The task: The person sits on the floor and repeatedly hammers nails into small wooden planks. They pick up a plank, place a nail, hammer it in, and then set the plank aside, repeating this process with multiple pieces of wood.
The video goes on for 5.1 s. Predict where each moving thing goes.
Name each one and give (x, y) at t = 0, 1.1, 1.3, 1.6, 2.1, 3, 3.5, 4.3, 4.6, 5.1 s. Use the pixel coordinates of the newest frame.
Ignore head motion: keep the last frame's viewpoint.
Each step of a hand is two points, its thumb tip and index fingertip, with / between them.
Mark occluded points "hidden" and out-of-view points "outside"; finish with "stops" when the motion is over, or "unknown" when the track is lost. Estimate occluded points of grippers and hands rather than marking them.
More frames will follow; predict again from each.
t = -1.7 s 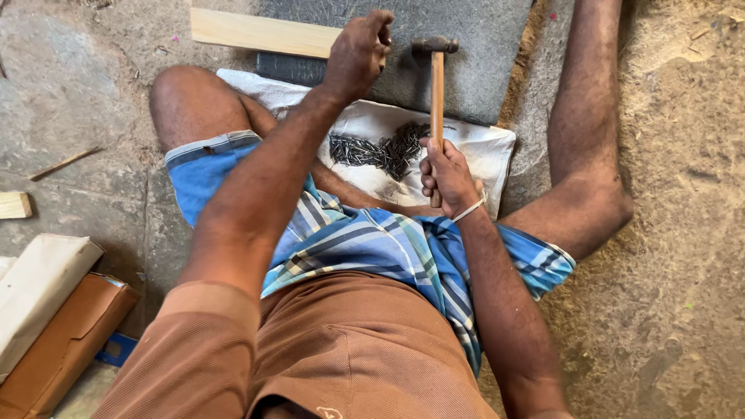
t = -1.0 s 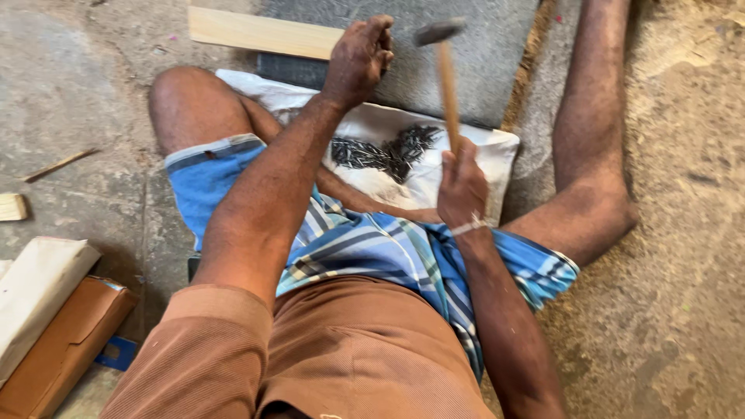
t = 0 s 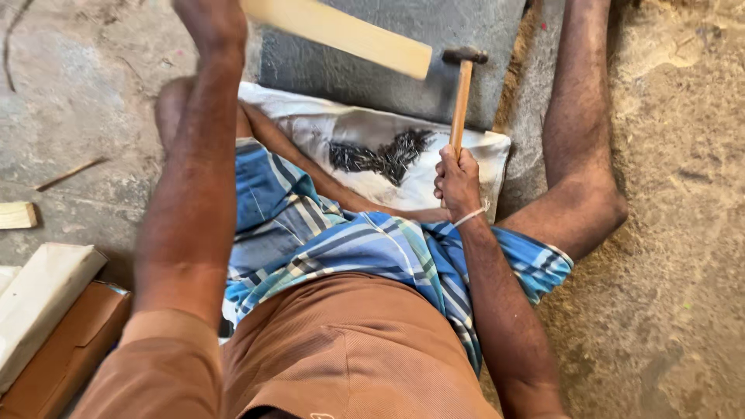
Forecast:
hammer with wooden handle: (461, 107) (432, 105) (437, 99) (438, 98) (422, 87) (464, 101) (461, 91) (428, 103) (433, 100) (442, 91)
pale wooden plank: (332, 29) (283, 49) (283, 49) (282, 48) (281, 49) outside hidden hidden hidden hidden
tan wooden plank: hidden hidden hidden hidden hidden hidden outside (294, 34) (294, 34) (293, 27)
left hand: outside (386, 122)/(389, 122) (362, 57)/(370, 52) (379, 42)/(381, 34) (374, 45)/(377, 27) outside outside (393, 149)/(398, 137) (382, 140)/(388, 138) (358, 42)/(366, 32)
right hand: (446, 146)/(444, 158) (425, 149)/(426, 162) (429, 144)/(428, 156) (430, 145)/(428, 155) (428, 148)/(442, 143) (447, 149)/(448, 160) (444, 137)/(441, 147) (421, 152)/(421, 162) (424, 147)/(424, 158) (429, 138)/(427, 147)

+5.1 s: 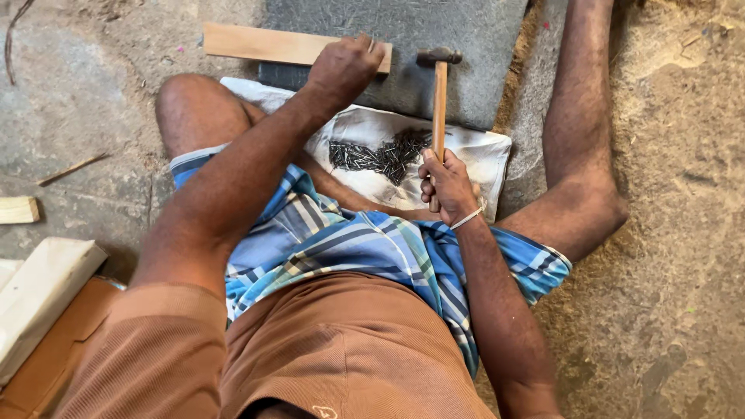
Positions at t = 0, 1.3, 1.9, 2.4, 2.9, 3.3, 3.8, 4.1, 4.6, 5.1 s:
hammer with wooden handle: (440, 107) (432, 87) (447, 109) (435, 113) (418, 112) (429, 105) (437, 83) (421, 89) (430, 87) (466, 107)
tan wooden plank: (297, 48) (290, 46) (317, 39) (284, 44) (284, 44) (284, 44) (271, 37) (264, 38) (269, 42) hidden
left hand: (359, 61)/(367, 52) (379, 59)/(383, 22) (248, 30)/(235, 19) (393, 172)/(395, 166) (371, 84)/(381, 85) (358, 51)/(369, 35) (379, 64)/(376, 33) (377, 63)/(372, 24) (359, 66)/(368, 27) outside
right hand: (428, 152)/(426, 161) (431, 143)/(440, 140) (432, 150)/(433, 160) (424, 156)/(423, 161) (414, 159)/(417, 165) (421, 151)/(424, 162) (429, 144)/(445, 131) (427, 145)/(441, 134) (438, 146)/(453, 144) (452, 151)/(446, 159)

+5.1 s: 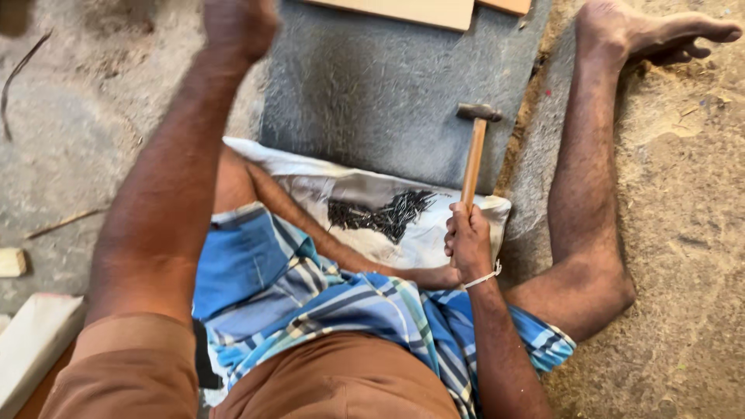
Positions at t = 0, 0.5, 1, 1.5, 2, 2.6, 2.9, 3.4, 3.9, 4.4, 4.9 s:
hammer with wooden handle: (474, 161) (473, 160) (449, 171) (443, 168) (448, 162) (432, 149) (492, 163) (462, 160) (452, 161) (438, 167) (445, 167)
wooden plank with a knot: (384, 8) (390, 57) (295, 214) (295, 214) (293, 159) (287, 126) (286, 125) (303, 119) (326, 99) (295, 99) (295, 99)
left hand: (295, 9)/(286, 8) (352, 68)/(341, 74) (378, 178)/(371, 176) (388, 196)/(393, 181) (387, 105)/(391, 89) (382, 102)/(383, 88) (371, 104)/(377, 93) (383, 115)/(387, 85) (261, 80)/(245, 68) (391, 210)/(392, 206) (367, 114)/(377, 112)
right hand: (458, 205)/(452, 211) (447, 204)/(450, 210) (432, 215)/(434, 220) (432, 210)/(435, 220) (432, 207)/(434, 214) (434, 208)/(447, 202) (458, 226)/(471, 212) (449, 207)/(453, 209) (442, 208)/(442, 217) (432, 213)/(432, 222) (431, 214)/(434, 219)

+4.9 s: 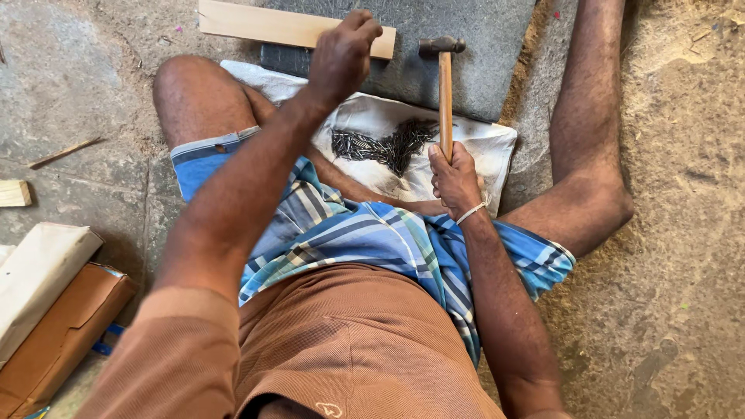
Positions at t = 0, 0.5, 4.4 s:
hammer with wooden handle: (446, 99) (446, 98) (458, 79)
left hand: (368, 43)/(378, 42) (383, 69)/(391, 64) unknown
right hand: (432, 148)/(435, 155) (429, 145)/(434, 154) (438, 113)/(435, 128)

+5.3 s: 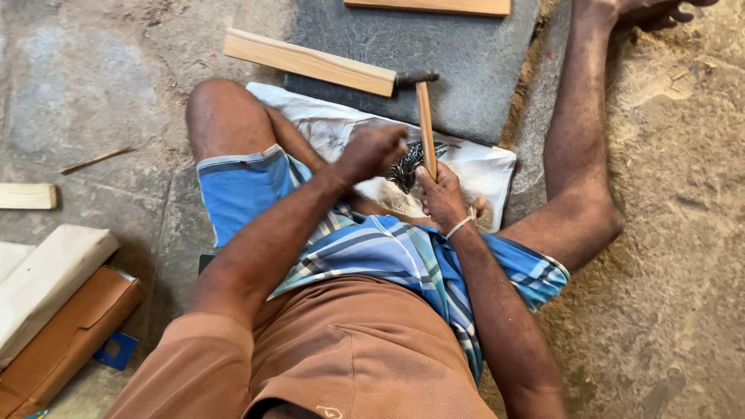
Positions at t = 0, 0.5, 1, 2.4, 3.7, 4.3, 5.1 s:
hammer with wooden handle: (426, 126) (431, 117) (430, 103) (439, 122) (431, 122) (411, 101) (455, 121)
grain-striped wooden plank: (310, 63) (290, 63) (289, 62) (324, 66) (287, 64) (283, 61) (262, 58)
left hand: (397, 146)/(400, 135) (376, 69)/(378, 58) (373, 74)/(373, 62) (267, 52)/(248, 35) (368, 64)/(376, 51) (376, 72)/(371, 52) (336, 80)/(352, 54)
right hand: (416, 168)/(420, 176) (420, 159)/(419, 167) (427, 163)/(441, 156) (432, 165)/(433, 176) (423, 161)/(420, 171) (419, 153)/(438, 139) (441, 165)/(441, 175)

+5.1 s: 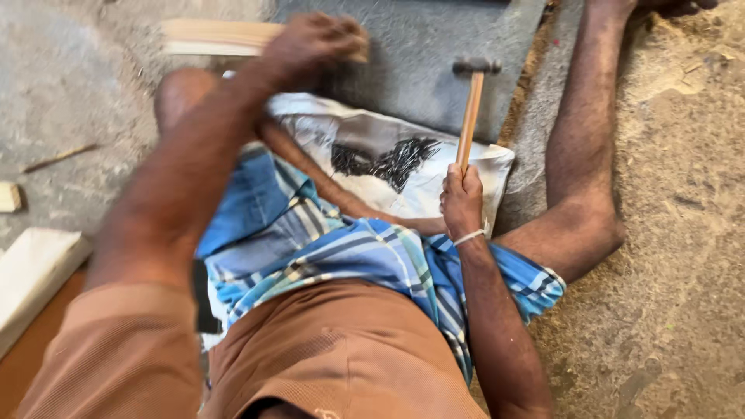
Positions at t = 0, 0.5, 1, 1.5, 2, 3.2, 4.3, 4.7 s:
hammer with wooden handle: (470, 116) (469, 109) (474, 119) (438, 128) (455, 126) (444, 116) (468, 133) (440, 125)
grain-striped wooden plank: (265, 40) hidden hidden hidden hidden hidden hidden outside
orange-brown wooden plank: hidden hidden (375, 54) (309, 65) (309, 65) (304, 56) (329, 64) (319, 55)
right hand: (453, 163)/(451, 172) (449, 158)/(442, 161) (451, 162)/(448, 172) (427, 176)/(430, 184) (433, 168)/(437, 179) (442, 169)/(456, 168) (452, 172)/(452, 186) (431, 173)/(432, 181)

